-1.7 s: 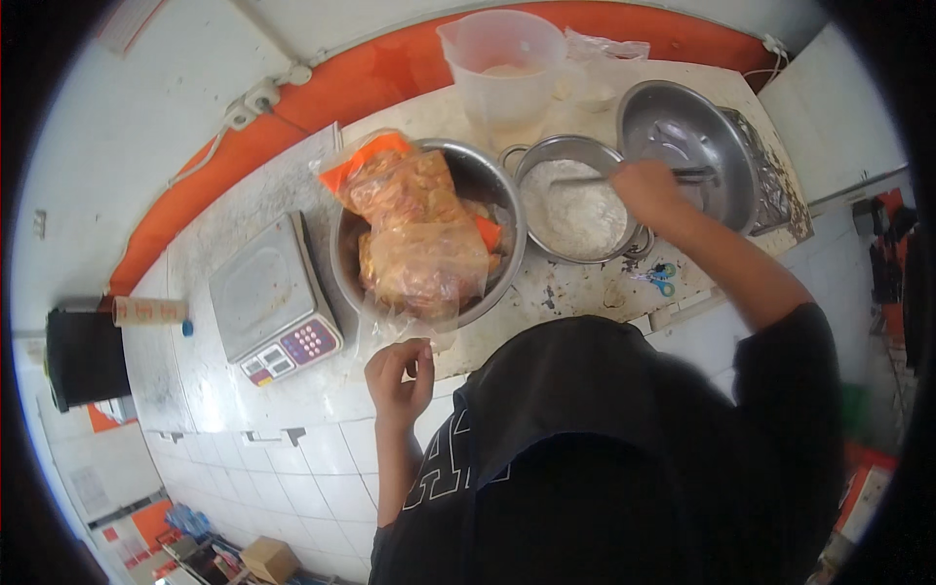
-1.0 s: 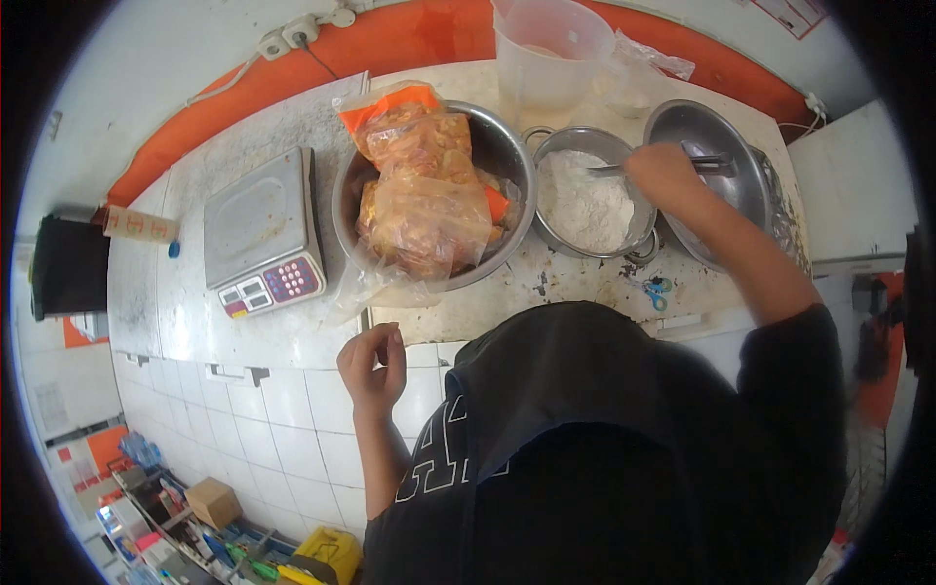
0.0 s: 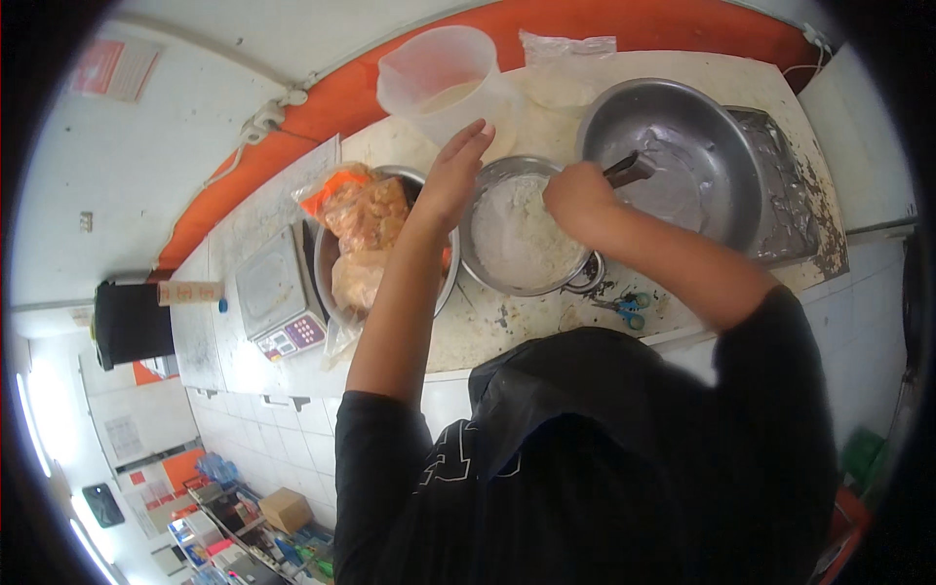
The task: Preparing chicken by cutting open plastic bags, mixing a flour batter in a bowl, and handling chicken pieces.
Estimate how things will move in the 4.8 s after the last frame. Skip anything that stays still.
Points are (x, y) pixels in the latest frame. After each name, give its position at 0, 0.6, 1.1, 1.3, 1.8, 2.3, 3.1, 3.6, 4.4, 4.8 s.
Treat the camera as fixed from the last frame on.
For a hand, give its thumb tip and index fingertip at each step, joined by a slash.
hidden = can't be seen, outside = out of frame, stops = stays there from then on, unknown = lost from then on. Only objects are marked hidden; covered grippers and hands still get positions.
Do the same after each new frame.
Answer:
translucent plastic measuring jug: (450, 91) (430, 90) (389, 84) (370, 88) (359, 245) (421, 382) (479, 375) (493, 355) (502, 346) (506, 347)
metal kitchen tongs: (600, 184) (594, 212) (615, 175) (588, 191) (609, 194) (595, 202) (591, 196) (602, 200) (610, 201) (604, 194)
left hand: (486, 135)/(486, 127) (463, 99)/(478, 129) (374, 121)/(381, 156) (317, 140)/(334, 184) (282, 380)/(318, 418) (387, 499)/(401, 507) (444, 437)/(446, 466) (454, 386)/(450, 425) (454, 353)/(446, 401) (457, 355)/(450, 404)
right hand: (568, 208)/(568, 208) (577, 247)/(573, 245) (588, 199)/(588, 200) (568, 213)/(568, 213) (602, 200)/(602, 201) (584, 211)/(585, 210) (586, 214)/(587, 209) (585, 211)/(585, 209) (599, 212)/(595, 210) (591, 207)/(589, 205)

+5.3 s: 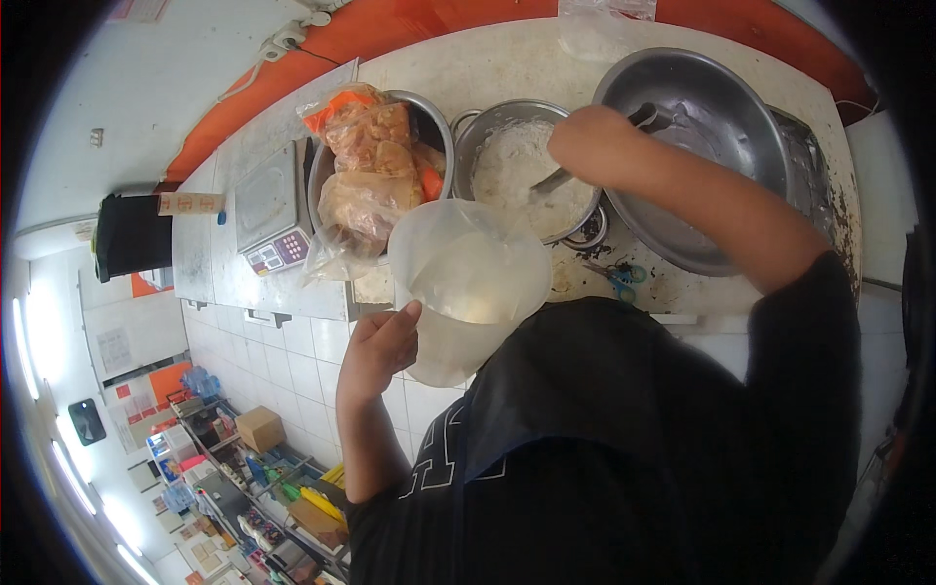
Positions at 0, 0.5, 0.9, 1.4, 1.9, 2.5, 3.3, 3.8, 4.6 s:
translucent plastic measuring jug: (468, 290) (442, 290) (431, 277) (424, 302) (432, 311) (430, 303) stops
metal kitchen tongs: (600, 149) (594, 152) (566, 163) (597, 113) (584, 166) (632, 184) (601, 175) (578, 129) (601, 150)
left hand: (411, 300)/(398, 344) (392, 336)/(392, 375) (376, 360)/(385, 387) (370, 362)/(379, 377) (380, 368)/(381, 382) (379, 363)/(378, 378) (379, 359)/(394, 352) stops
right hand: (582, 157)/(583, 158) (582, 159)/(583, 158) (558, 169)/(559, 167) (586, 133)/(587, 130) (580, 187)/(577, 176) (613, 191)/(615, 187) (587, 185)/(589, 183) (559, 145)/(565, 142) (586, 166)/(585, 160)

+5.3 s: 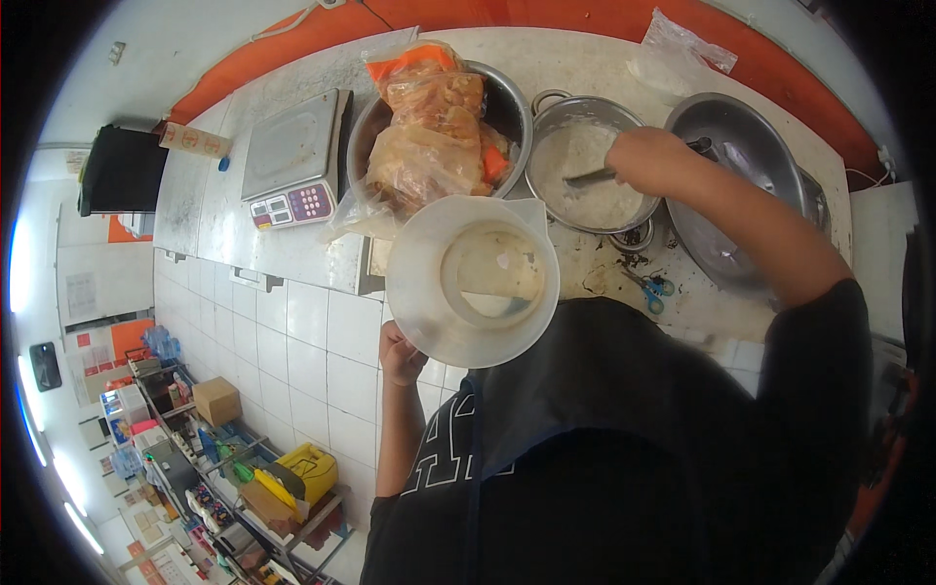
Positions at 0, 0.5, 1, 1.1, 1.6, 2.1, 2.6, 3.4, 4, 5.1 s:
translucent plastic measuring jug: (472, 281) (472, 281) (484, 269) (499, 254) (521, 257) (539, 255) (539, 251) (526, 251) (503, 254) (495, 275)
metal kitchen tongs: (639, 164) (642, 167) (640, 170) (647, 157) (657, 147) (671, 169) (671, 177) (660, 159) (654, 165) (645, 170)
left hand: (410, 335)/(421, 343) (409, 336)/(425, 331) (415, 327)/(413, 354) (426, 318)/(420, 349) (447, 266)/(449, 314) (478, 211)/(467, 275) (484, 192)/(466, 257) (457, 215)/(449, 273) (392, 292)/(406, 317) (389, 281)/(402, 308)
right hand: (636, 173)/(635, 171) (638, 178)/(639, 177) (636, 178)/(634, 176) (642, 163)/(640, 161) (641, 160)/(640, 158) (646, 180)/(644, 179) (653, 186)/(650, 185) (638, 173)/(635, 166) (642, 173)/(639, 170) (638, 187)/(636, 177)

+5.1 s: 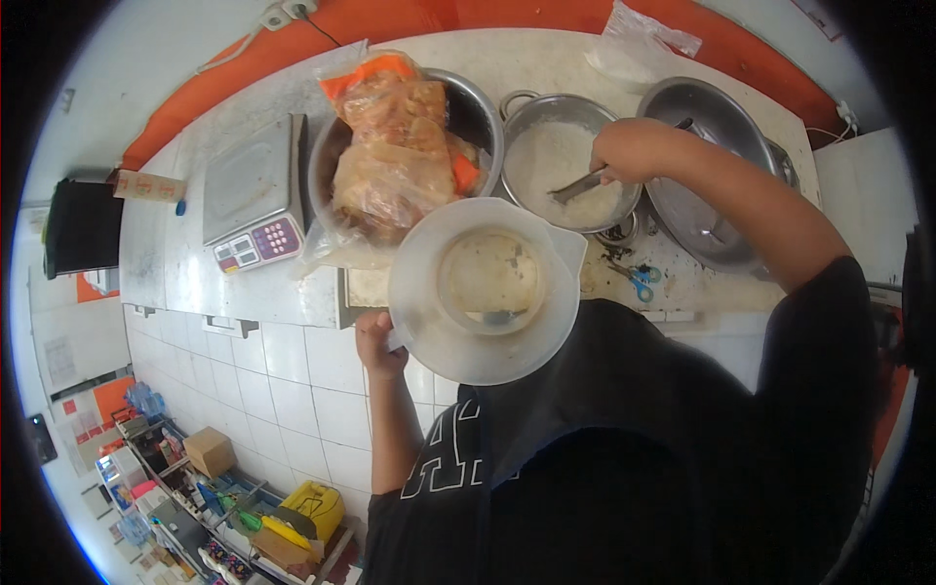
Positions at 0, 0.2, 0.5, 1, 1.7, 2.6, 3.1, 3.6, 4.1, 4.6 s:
translucent plastic measuring jug: (484, 290) (480, 290) (457, 290) (444, 293) (459, 288) stops
metal kitchen tongs: (623, 162) (633, 130) (605, 159) (597, 155) (593, 143) (620, 111) (601, 138) (619, 147) (638, 149) (622, 166)
left hand: (375, 312)/(392, 338) (383, 321)/(393, 331) (360, 316)/(376, 323) (353, 319)/(373, 304) (359, 315)/(377, 328) (364, 314)/(377, 329) (363, 313)/(378, 331) (361, 315)/(381, 323) (383, 316)/(378, 312) (378, 320)/(379, 319)
right hand: (617, 180)/(614, 170) (618, 149)/(622, 140) (602, 168)/(604, 164) (593, 169)/(591, 162) (588, 162)/(582, 156) (605, 130)/(604, 123) (589, 152)/(586, 147) (608, 164)/(603, 160) (623, 159)/(622, 156) (611, 172)/(609, 169)

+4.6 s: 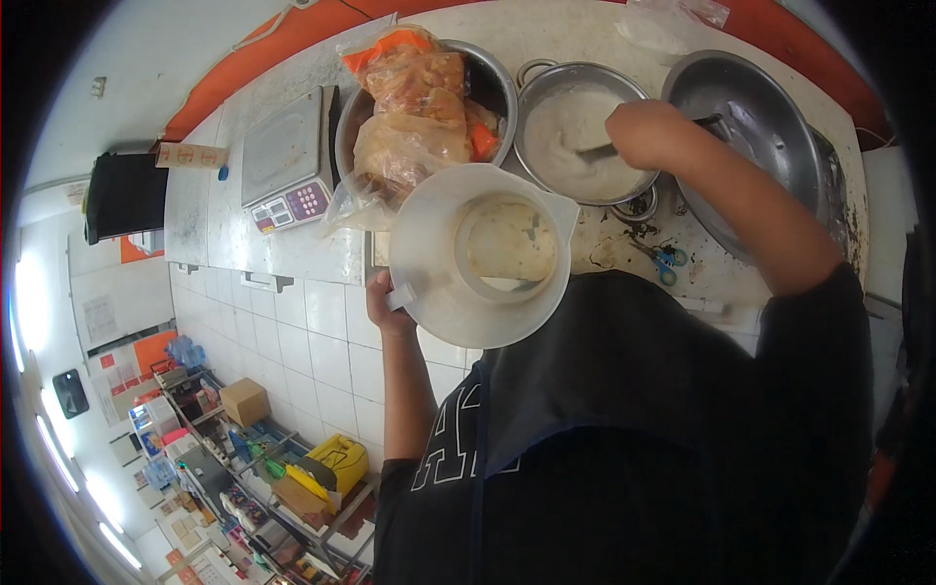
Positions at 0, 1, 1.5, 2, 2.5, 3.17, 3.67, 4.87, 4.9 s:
translucent plastic measuring jug: (481, 256) (492, 249) (505, 232) (494, 232) (496, 236) (506, 236) (502, 234) (547, 199) (548, 199)
metal kitchen tongs: (648, 139) (643, 136) (686, 149) (740, 153) (712, 93) (684, 67) (686, 133) (691, 151) (692, 151)
left hand: (395, 276)/(397, 276) (410, 288)/(405, 272) (416, 302)/(426, 319) (410, 297)/(429, 306) (415, 299)/(435, 307) (418, 298)/(440, 299) (415, 293)/(431, 307) (453, 156)/(463, 195) (455, 152)/(466, 192)
right hand: (635, 144)/(635, 142) (635, 146)/(636, 141) (685, 156)/(678, 149) (724, 162)/(716, 155) (704, 99)/(697, 94) (710, 74)/(705, 58) (689, 152)/(671, 108) (685, 178)/(685, 149) (685, 178)/(685, 150)

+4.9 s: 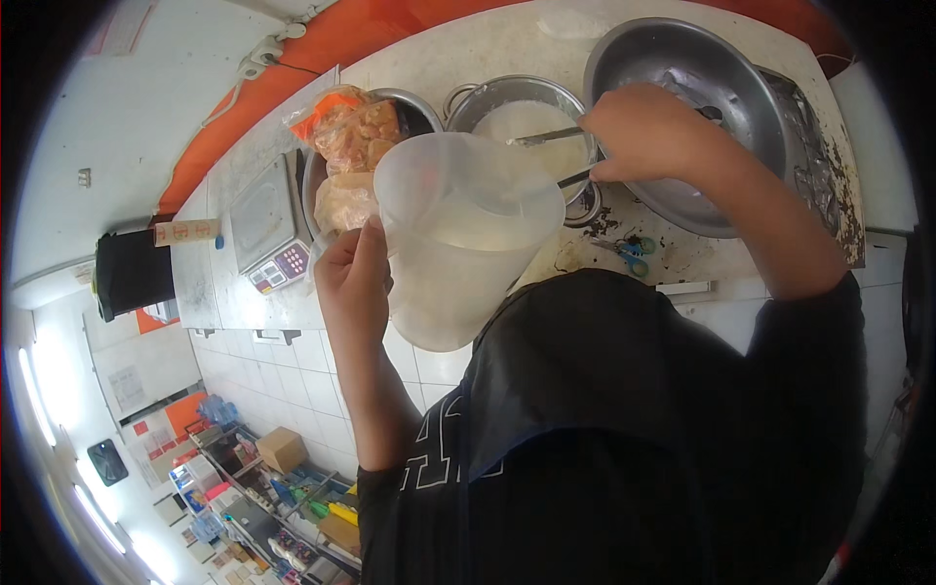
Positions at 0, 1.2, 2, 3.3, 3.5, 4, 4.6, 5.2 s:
translucent plastic measuring jug: (464, 234) (459, 232) (440, 273) (450, 290) stops
metal kitchen tongs: (617, 137) (633, 145) (588, 129) (570, 91) (549, 125) (556, 129) (572, 131) (582, 135)
left hand: (369, 216)/(388, 247) (375, 161)/(367, 229) (343, 326)/(354, 321) (369, 329)/(379, 331) (377, 325)/(376, 326) (362, 322)/(378, 335) (369, 322)/(379, 333) (377, 319)/(378, 330)
right hand: (614, 168)/(611, 138) (623, 167)/(629, 152) (578, 132)/(579, 131) (552, 105)/(553, 104) (542, 131)/(541, 128) (553, 133)/(554, 130) (579, 145)/(571, 131) (615, 154)/(602, 109)

